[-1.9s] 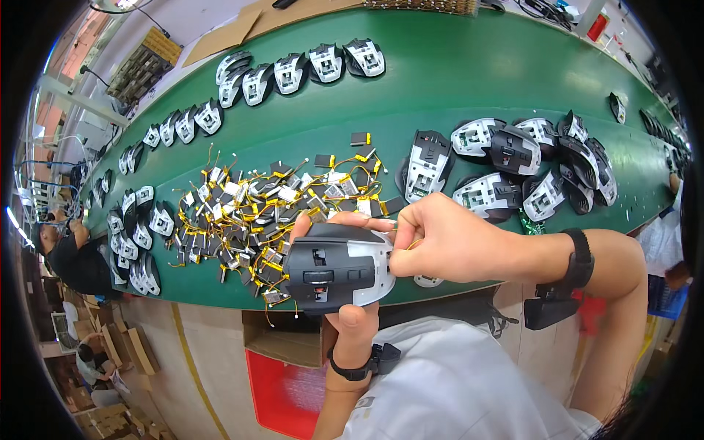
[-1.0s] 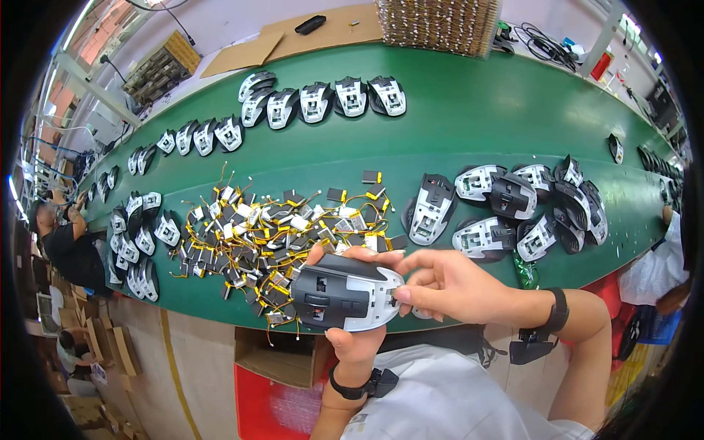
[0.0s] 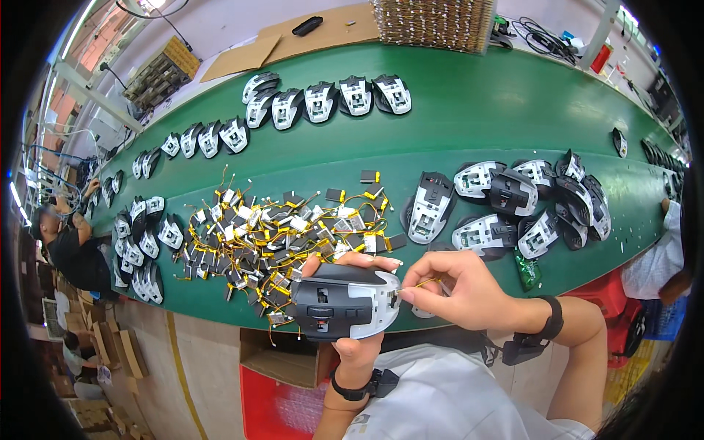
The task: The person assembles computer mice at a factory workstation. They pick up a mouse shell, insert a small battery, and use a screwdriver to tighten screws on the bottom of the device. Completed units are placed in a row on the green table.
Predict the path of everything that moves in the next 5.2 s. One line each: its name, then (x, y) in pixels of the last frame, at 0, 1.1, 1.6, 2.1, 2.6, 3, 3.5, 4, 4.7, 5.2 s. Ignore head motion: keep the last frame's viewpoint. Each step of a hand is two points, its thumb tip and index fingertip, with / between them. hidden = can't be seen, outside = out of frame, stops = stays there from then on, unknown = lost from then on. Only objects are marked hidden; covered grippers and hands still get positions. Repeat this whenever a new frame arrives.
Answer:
black and silver mouse shell: (345, 302) (349, 304) (352, 305) (356, 307) (350, 304) (352, 306) (355, 306) (357, 298) (375, 266) (377, 260)
small battery with yellow tape and wires: (442, 286) (433, 288) (431, 286) (435, 284) (437, 287) (435, 287) (432, 295) (431, 293) (429, 273) (423, 278)
left hand: (341, 356)/(310, 252) (352, 359)/(307, 254) (355, 364)/(312, 253) (370, 362)/(317, 255) (354, 362)/(310, 255) (354, 361)/(313, 258) (347, 352)/(323, 256) (342, 335)/(329, 251) (337, 285)/(360, 222) (346, 286)/(353, 221)
right hand: (407, 295)/(411, 295) (404, 298)/(410, 294) (402, 298)/(405, 297) (401, 295)/(406, 291) (403, 295)/(404, 292) (400, 296)/(407, 295) (401, 301)/(397, 297) (401, 306)/(398, 296) (437, 275)/(432, 258) (417, 298)/(425, 279)

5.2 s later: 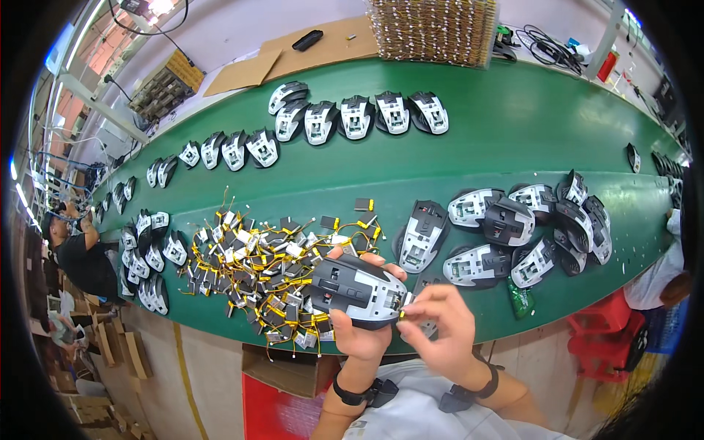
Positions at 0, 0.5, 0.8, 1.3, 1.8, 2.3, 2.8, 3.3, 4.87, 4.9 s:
black and silver mouse shell: (359, 290) (366, 292) (370, 296) (390, 303) (389, 301) (376, 303) (370, 312) (374, 306) (516, 187) (516, 187)
black and silver mouse shell: (429, 113) (429, 113) (429, 113) (429, 113) (429, 113) (429, 113) (429, 113) (429, 113) (334, 360) (335, 361)
small battery with yellow tape and wires: (406, 306) (403, 314) (406, 316) (417, 324) (414, 315) (412, 311) (409, 320) (411, 313) hidden hidden
left hand: (326, 315)/(339, 250) (323, 300)/(361, 248) (328, 287)/(374, 248) (361, 291)/(405, 254) (345, 285)/(394, 252) (331, 289)/(378, 253) (325, 301)/(374, 254) (337, 300)/(378, 249) (327, 358)/(361, 303) (330, 361)/(364, 305)
right hand: (400, 324)/(408, 307) (409, 332)/(408, 324) (426, 327)/(414, 322) (419, 330)/(433, 311) (422, 321)/(428, 311) (427, 331)/(414, 317) (433, 330)/(417, 324) (442, 339)/(439, 304) (352, 233)/(350, 227) (348, 226)/(345, 220)

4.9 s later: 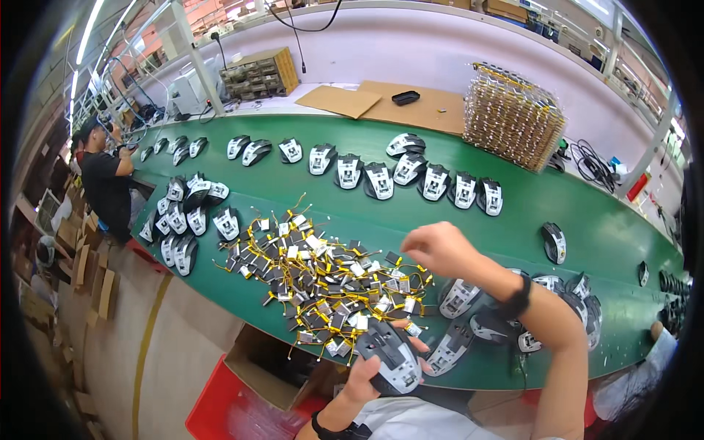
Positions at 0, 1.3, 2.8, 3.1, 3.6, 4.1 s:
black and silver mouse shell: (388, 356) (412, 349) (411, 340) (415, 343) (413, 340) (406, 338)
left hand: (373, 360)/(406, 322) (388, 355)/(421, 317) (374, 321)/(421, 311) (384, 319)/(424, 315) (379, 323)/(420, 314) (374, 361)/(401, 303)
right hand: (410, 255)/(407, 250) (448, 343)/(438, 337) (448, 378)/(446, 364) (450, 378)/(443, 364) (439, 380)/(432, 365) (426, 369)/(424, 355)

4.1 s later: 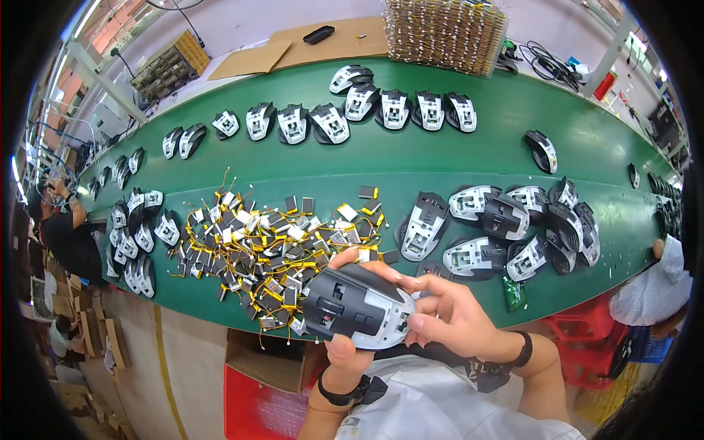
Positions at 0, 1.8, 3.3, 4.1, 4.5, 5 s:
black and silver mouse shell: (359, 308) (359, 288) (358, 293) (357, 297) (491, 131) (522, 149)
small battery with yellow tape and wires: hidden (404, 301) (385, 307) (391, 319) hidden hidden
left hand: (335, 335)/(355, 245) (312, 269)/(365, 243) (311, 273)/(359, 245) (319, 291)/(366, 240) (378, 287)/(378, 238) (343, 292)/(343, 256)
right hand: (410, 318)/(403, 300) (420, 319)/(407, 303) (411, 336)/(393, 320) (403, 325)/(397, 284) (502, 165)/(495, 152) (494, 116)/(501, 104)

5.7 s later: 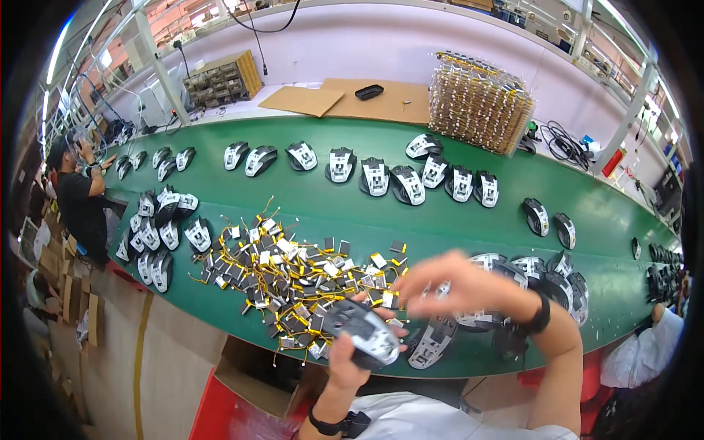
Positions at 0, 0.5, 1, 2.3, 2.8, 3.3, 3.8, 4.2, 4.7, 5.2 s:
black and silver mouse shell: (363, 332) (365, 339) (363, 325) (404, 344) (394, 337) (401, 336) (384, 320) (398, 318) (395, 316) (406, 321)
small battery with yellow tape and wires: hidden hidden hidden hidden (437, 341) (442, 336) (446, 332) (425, 335) (410, 344) (411, 355)
left hand: (342, 337)/(365, 296) (347, 336)/(373, 304) (348, 336)/(352, 282) (389, 387)/(364, 297) (355, 366)/(357, 295) (370, 382)/(372, 297) (327, 327)/(368, 285) (348, 315)/(388, 284) (342, 303)/(389, 283) (360, 299)/(422, 296)
right hand: (415, 315)/(404, 297) (413, 276)/(410, 269) (422, 331)/(420, 333) (417, 357)/(424, 358) (411, 351)/(415, 355) (413, 356)/(414, 364) (445, 343)/(441, 331) (425, 338)/(427, 318) (415, 356)/(416, 338) (413, 372)/(411, 361)

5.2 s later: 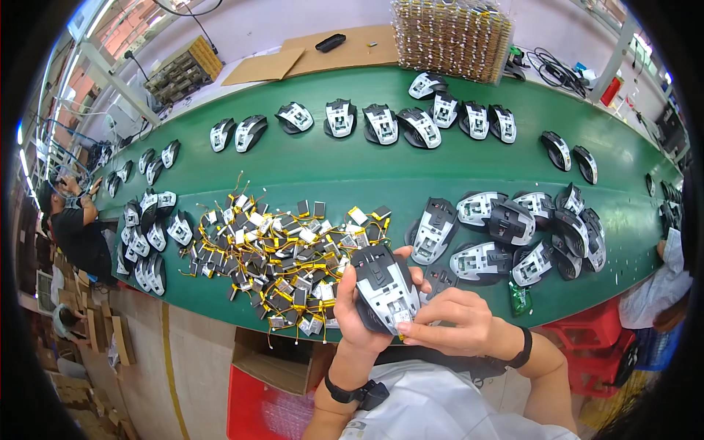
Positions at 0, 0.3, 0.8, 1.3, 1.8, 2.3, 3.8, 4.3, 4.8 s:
black and silver mouse shell: (385, 289) (391, 291) (376, 287) (373, 287) (411, 288) (544, 155) (533, 170) stops
black and silver mouse shell: (502, 123) (502, 123) (502, 123) (502, 123) (502, 123) (502, 123) (275, 330) (275, 306) (322, 309)
small battery with yellow tape and wires: (403, 320) (415, 315) (401, 306) (398, 304) (434, 309) hidden hidden hidden hidden
small battery with yellow tape and wires: hidden hidden hidden hidden hidden hidden (360, 235) (360, 288) hidden
left hand: (340, 265)/(409, 252) (351, 274)/(405, 249) (330, 273)/(387, 244) (328, 272)/(380, 247) (370, 276)/(417, 237) (378, 283)/(378, 244) (283, 325)/(324, 277) (270, 298)/(309, 255) (295, 281)/(352, 261)
right hand: (409, 338)/(402, 328) (416, 319)/(420, 296) (416, 319)/(418, 306) (418, 330)/(402, 314) (435, 331)/(433, 250) (538, 157)/(551, 148) (370, 236)/(370, 231) (363, 288)/(365, 279) (388, 333)/(374, 315)

